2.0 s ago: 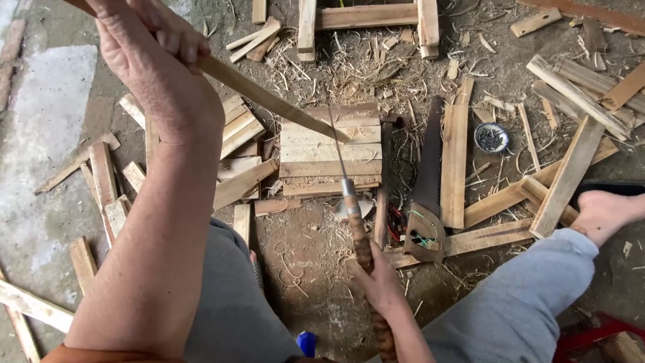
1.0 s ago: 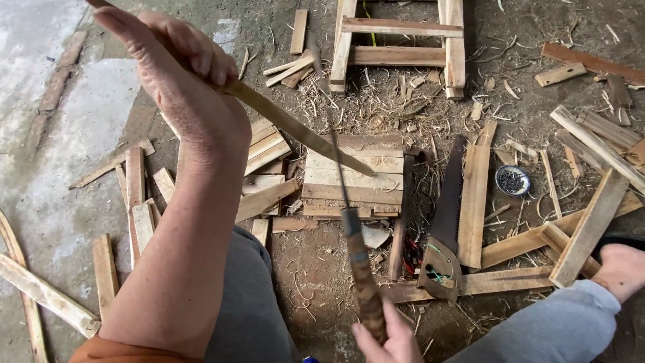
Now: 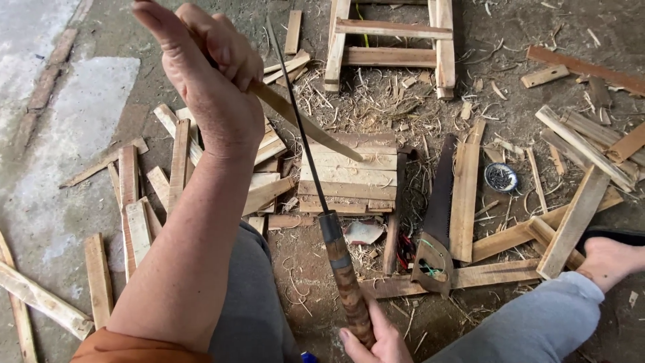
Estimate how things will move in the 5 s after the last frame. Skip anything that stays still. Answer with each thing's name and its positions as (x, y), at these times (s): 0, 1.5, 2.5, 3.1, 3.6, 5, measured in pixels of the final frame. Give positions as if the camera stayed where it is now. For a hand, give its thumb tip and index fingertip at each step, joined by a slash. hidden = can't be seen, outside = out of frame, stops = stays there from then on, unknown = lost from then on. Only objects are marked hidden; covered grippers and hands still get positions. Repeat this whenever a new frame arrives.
thin pointed bamboo strip: (270, 98) (259, 90) (264, 95) (264, 94) (268, 89) (272, 90)
left hand: (152, 28)/(219, 60) (145, 32)/(210, 53) (147, 27)/(206, 61) (153, 31)/(214, 59) (169, 25)/(218, 55) (176, 27)/(221, 57)
right hand: (342, 332)/(353, 287) (342, 338)/(358, 290) (346, 322)/(348, 289) (342, 330)/(358, 284) (346, 339)/(357, 293) (346, 348)/(364, 296)

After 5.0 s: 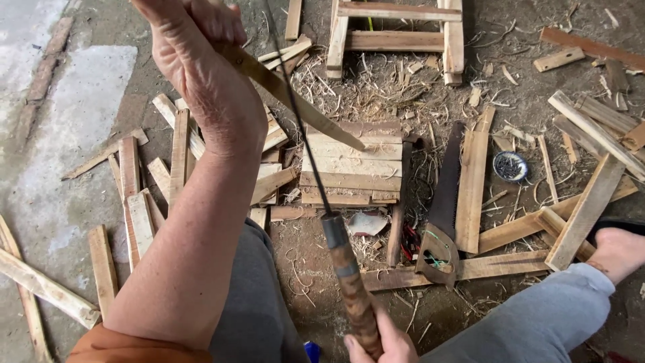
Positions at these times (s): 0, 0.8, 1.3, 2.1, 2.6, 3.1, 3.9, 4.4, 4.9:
thin pointed bamboo strip: (264, 78) (251, 74) (267, 77) (271, 89) (267, 85) (265, 87) (276, 85) stops
hooked knife with wooden handle: (335, 230) (335, 223) (351, 213) (338, 219) (333, 227) (337, 217) (342, 212) (349, 209) (347, 210)
left hand: (151, 6)/(207, 41) (147, 19)/(206, 28) (166, 11)/(221, 24) (157, 16)/(214, 52) (155, 12)/(215, 48) (146, 11)/(203, 40) (150, 9)/(201, 49) (144, 5)/(205, 48) (145, 9)/(199, 52)
right hand: (347, 341)/(365, 289) (347, 328)/(365, 279) (357, 306)/(374, 269) (349, 318)/(366, 275) (346, 336)/(361, 286) (348, 321)/(360, 280) (352, 307)/(360, 281) stops

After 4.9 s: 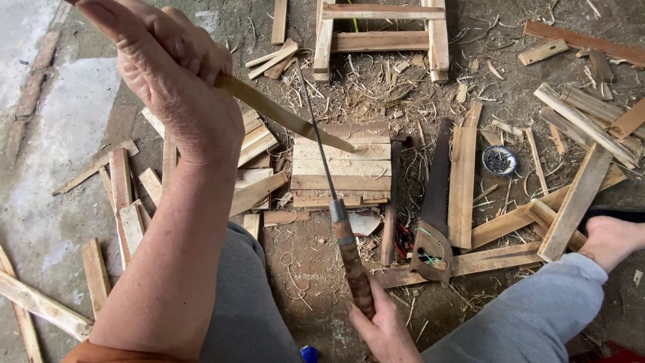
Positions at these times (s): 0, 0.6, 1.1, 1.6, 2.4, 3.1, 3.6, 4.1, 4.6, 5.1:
hooked knife with wooden handle: (339, 212) (318, 228) (328, 216) (329, 213) (326, 216) (315, 224) (316, 229) (324, 221) (313, 232) (317, 228)
left hand: (110, 24)/(173, 64) (114, 38)/(176, 69) (111, 29)/(178, 68) (104, 28)/(170, 63) (110, 32)/(170, 66) (102, 27)/(169, 64) (95, 32)/(178, 66) (96, 44)/(173, 68) (98, 35)/(168, 66) (101, 39)/(172, 67)
right hand: (346, 306)/(352, 278) (337, 334)/(353, 282) (342, 318)/(346, 284) (341, 315)/(343, 282) (340, 317)/(342, 299) (334, 330)/(345, 282) (334, 336)/(350, 286) (340, 321)/(349, 282) (332, 339)/(339, 293) (335, 334)/(351, 282)

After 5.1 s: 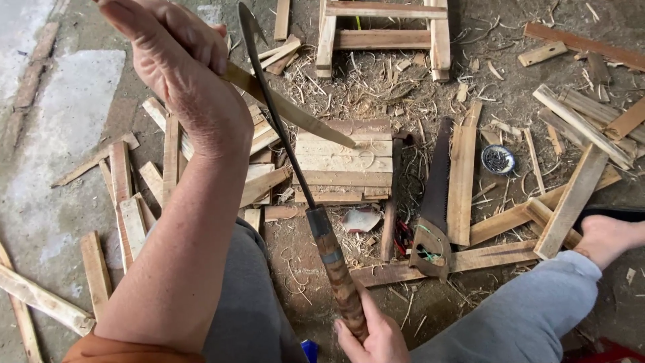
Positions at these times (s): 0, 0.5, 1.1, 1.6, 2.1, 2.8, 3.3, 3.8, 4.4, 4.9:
thin pointed bamboo strip: (250, 85) (250, 76) (255, 76) (251, 78) (256, 75) (250, 77) (253, 77) (266, 83) (260, 84) (252, 82)
hooked knife with wooden handle: (319, 222) (323, 225) (327, 225) (326, 224) (327, 220) (329, 213) (333, 211) (329, 213) (342, 205) (352, 205)
left hand: (120, 22)/(183, 55) (134, 19)/(185, 43) (149, 20)/(192, 43) (138, 21)/(186, 47) (152, 21)/(190, 49) (144, 26)/(194, 39) (144, 22)/(186, 43) (136, 9)/(185, 50) (118, 10)/(170, 45) (108, 4)/(159, 38)
right hand: (335, 325)/(352, 275) (341, 328)/(352, 282) (342, 333)/(356, 281) (341, 327)/(356, 275) (342, 321)/(356, 272) (342, 313)/(356, 271) (348, 307)/(354, 279) (342, 308)/(342, 287) (349, 293)/(355, 263) (353, 280)/(358, 263)

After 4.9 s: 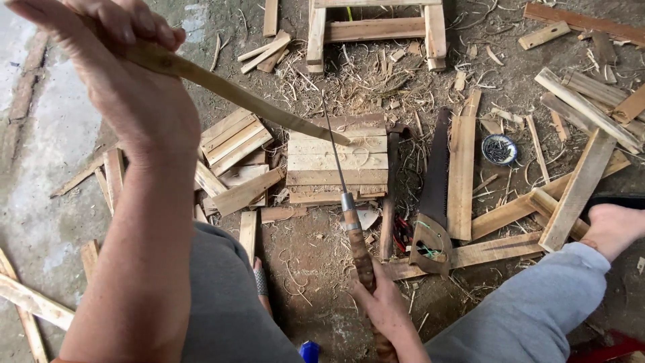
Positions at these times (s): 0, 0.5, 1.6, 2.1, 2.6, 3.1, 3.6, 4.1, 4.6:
thin pointed bamboo strip: (222, 89) (207, 99) (221, 90) (218, 91) (216, 91) (218, 95) (228, 88) (240, 74) (240, 62)
hooked knife with wooden handle: (349, 205) (351, 203) (347, 204) (346, 203) (333, 202) (338, 200) (342, 198) (358, 200) (366, 200)
left hand: (42, 18)/(119, 47) outside/(136, 59) outside/(142, 42) outside/(143, 40) outside/(131, 39) outside/(134, 41) outside/(144, 38) outside/(161, 9) outside
right hand: (351, 282)/(357, 264) (353, 278)/(354, 274) (353, 277)/(371, 247) (351, 277)/(369, 246) (342, 286)/(361, 248) (345, 278)/(364, 244) (351, 282)/(357, 248) (362, 276)/(363, 250) (366, 278)/(377, 247)

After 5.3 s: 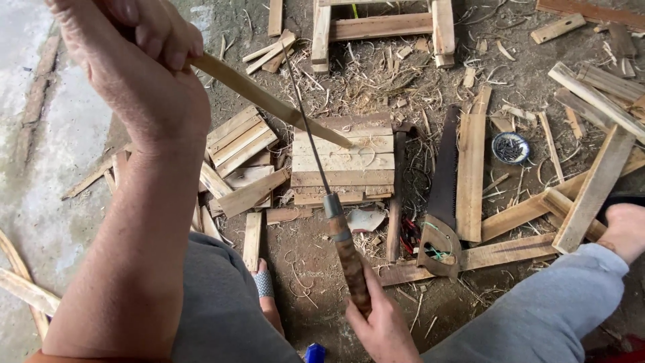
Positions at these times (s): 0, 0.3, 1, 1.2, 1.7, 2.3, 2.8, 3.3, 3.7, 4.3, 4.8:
hooked knife with wooden handle: (333, 206) (318, 216) (325, 213) (327, 216) (347, 208) (333, 215) (318, 229) (327, 221) (325, 223) (342, 215) (333, 218)
left hand: outside/(129, 32) outside/(125, 30) outside/(130, 28) outside/(140, 34) outside/(134, 23) outside/(140, 40) outside/(136, 39) outside/(136, 30) outside/(135, 24) outside/(145, 26) outside/(144, 39)
right hand: (345, 305)/(363, 255) (337, 319)/(347, 266) (342, 319)/(362, 266) (345, 323)/(357, 268) (359, 300)/(376, 257) (348, 314)/(362, 267) (340, 333)/(357, 279) (344, 324)/(362, 271) (344, 330)/(359, 278) (354, 311)/(372, 265) (347, 319)/(367, 266)

